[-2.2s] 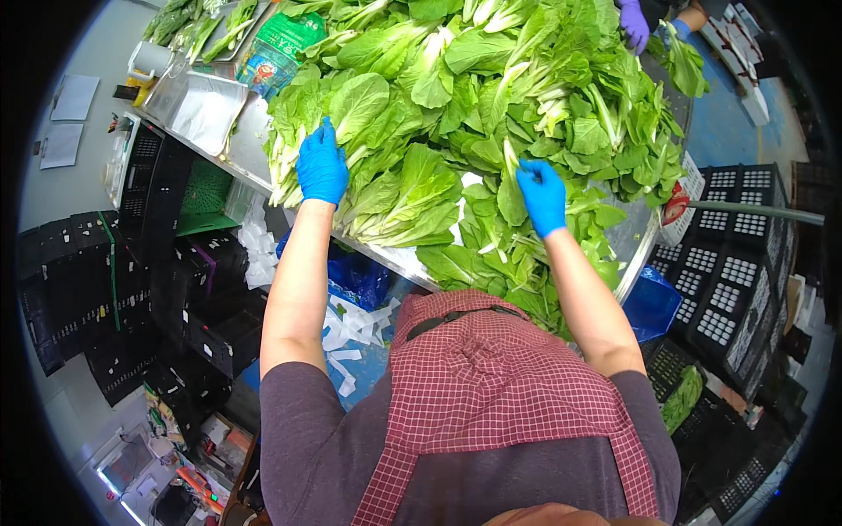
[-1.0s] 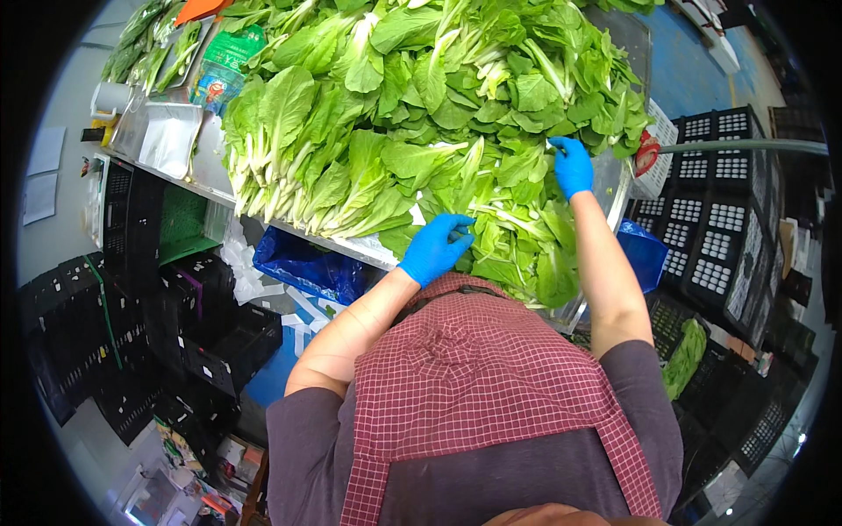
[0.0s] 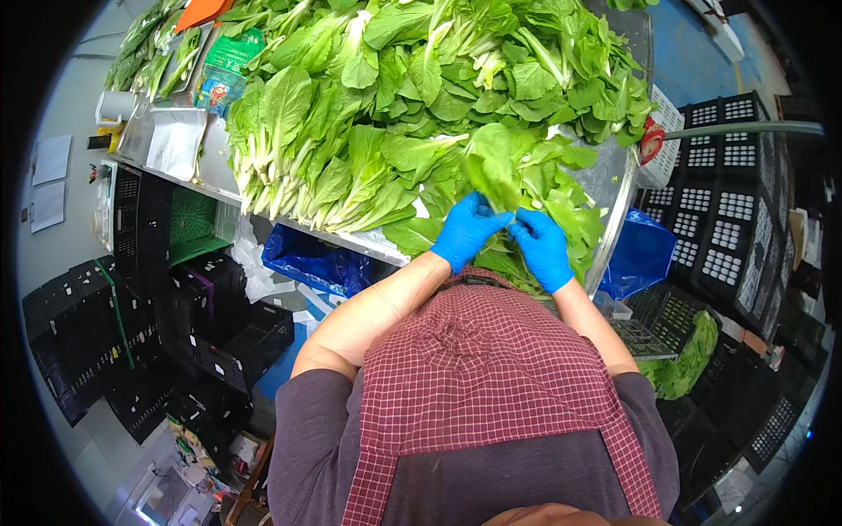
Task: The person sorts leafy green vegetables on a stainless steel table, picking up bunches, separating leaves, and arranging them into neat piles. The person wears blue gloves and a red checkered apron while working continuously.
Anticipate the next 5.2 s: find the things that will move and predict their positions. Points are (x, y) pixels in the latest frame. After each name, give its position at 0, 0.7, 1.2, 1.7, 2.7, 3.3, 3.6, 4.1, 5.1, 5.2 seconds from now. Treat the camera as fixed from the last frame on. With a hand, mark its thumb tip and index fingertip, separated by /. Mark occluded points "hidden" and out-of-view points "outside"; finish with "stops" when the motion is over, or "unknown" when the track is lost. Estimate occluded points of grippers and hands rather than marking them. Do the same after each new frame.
bunch of leafy greens: (495, 168) (461, 188) (386, 204) (387, 205) (430, 186) (389, 188) (369, 186) (381, 184) (395, 166) (395, 166)
small bok choy plant: (424, 151) (424, 151) (424, 151) (424, 151) (424, 151) (424, 151) (413, 153) (472, 145) hidden hidden
left hand: (507, 216)/(502, 208) (488, 225)/(490, 216) (433, 221)/(436, 214) (431, 215)/(437, 216) (467, 217)/(470, 213) (434, 210)/(438, 199) (411, 207)/(413, 194) (418, 204)/(423, 194) (426, 190)/(430, 176) (425, 192)/(429, 177)
right hand: (514, 225)/(516, 211) (492, 233)/(495, 234) (483, 209)/(474, 213) (508, 154)/(505, 148) (481, 227)/(483, 223) (491, 216)/(482, 223) (457, 150)/(448, 139) (481, 181)/(479, 181) (458, 103)/(460, 105) (452, 89)/(458, 89)

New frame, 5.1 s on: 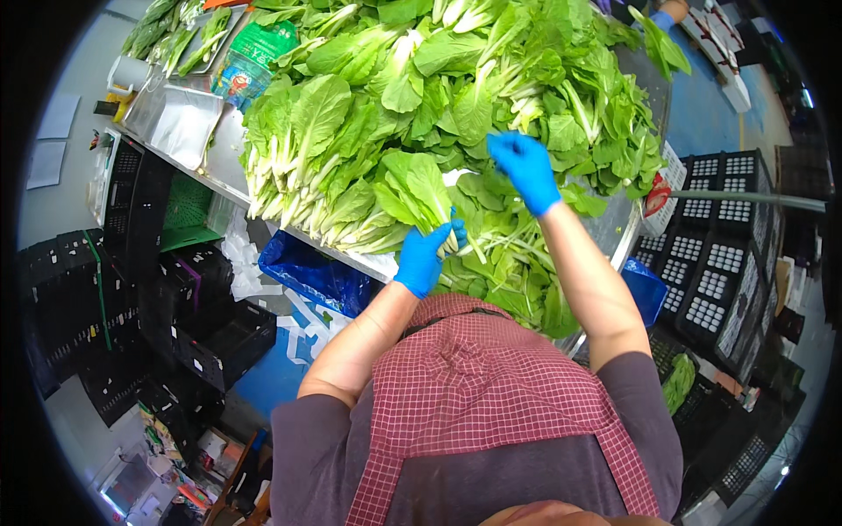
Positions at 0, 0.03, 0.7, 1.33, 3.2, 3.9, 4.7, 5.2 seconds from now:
bunch of leafy greens: (418, 195) (418, 195) (454, 200) (441, 195) (434, 198) (411, 199) (421, 203) (424, 206)
large bok choy plant: hidden hidden hidden hidden (548, 78) (545, 62) (508, 181) (496, 198)
left hand: (447, 224)/(451, 210) (446, 226)/(450, 211) (473, 222)/(489, 220) (466, 238)/(467, 223) (473, 237)/(472, 219) (445, 236)/(452, 226) (464, 235)/(465, 225) (475, 249)/(473, 240)
right hand: (493, 144)/(491, 144) (488, 129)/(491, 128) (507, 217)/(501, 206) (500, 153)/(498, 142) (513, 236)/(511, 239) (514, 91)/(514, 101) (519, 248)/(505, 238) (484, 257)/(486, 249)

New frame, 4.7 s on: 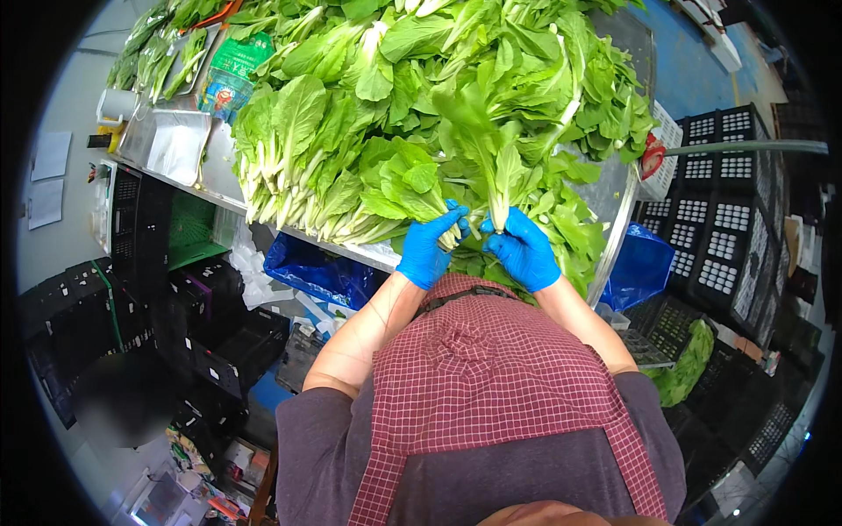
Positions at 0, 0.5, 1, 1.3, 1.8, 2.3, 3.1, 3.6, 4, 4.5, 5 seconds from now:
bunch of leafy greens: (408, 184) (411, 187) (414, 184) (415, 181) (436, 182) (354, 137) (272, 118) (268, 126) stops
large bok choy plant: (489, 151) (481, 171) (475, 186) (468, 175) hidden hidden hidden hidden hidden hidden hidden
broad-leafed bok choy plant: hidden hidden hidden hidden hidden hidden (496, 98) (470, 139) (456, 171) (444, 204) (432, 222)
left hand: (455, 212)/(455, 202) (468, 226)/(466, 216) (464, 217)/(458, 212) (455, 218)/(453, 214) (471, 226)/(467, 207) (405, 197)/(407, 181) (282, 145)/(247, 127) (471, 201)/(464, 179) (482, 210)/(480, 202) (481, 232)/(478, 221) (481, 237)/(481, 229)
right hand: (511, 219)/(497, 211) (479, 233)/(481, 225) (483, 236)/(481, 231) (479, 242)/(481, 239) (473, 240)/(478, 229) (526, 252)/(530, 244) (480, 128)/(482, 134) (484, 191)/(496, 194) (495, 223)/(499, 219) (483, 244)/(482, 226) (516, 228)/(514, 226)

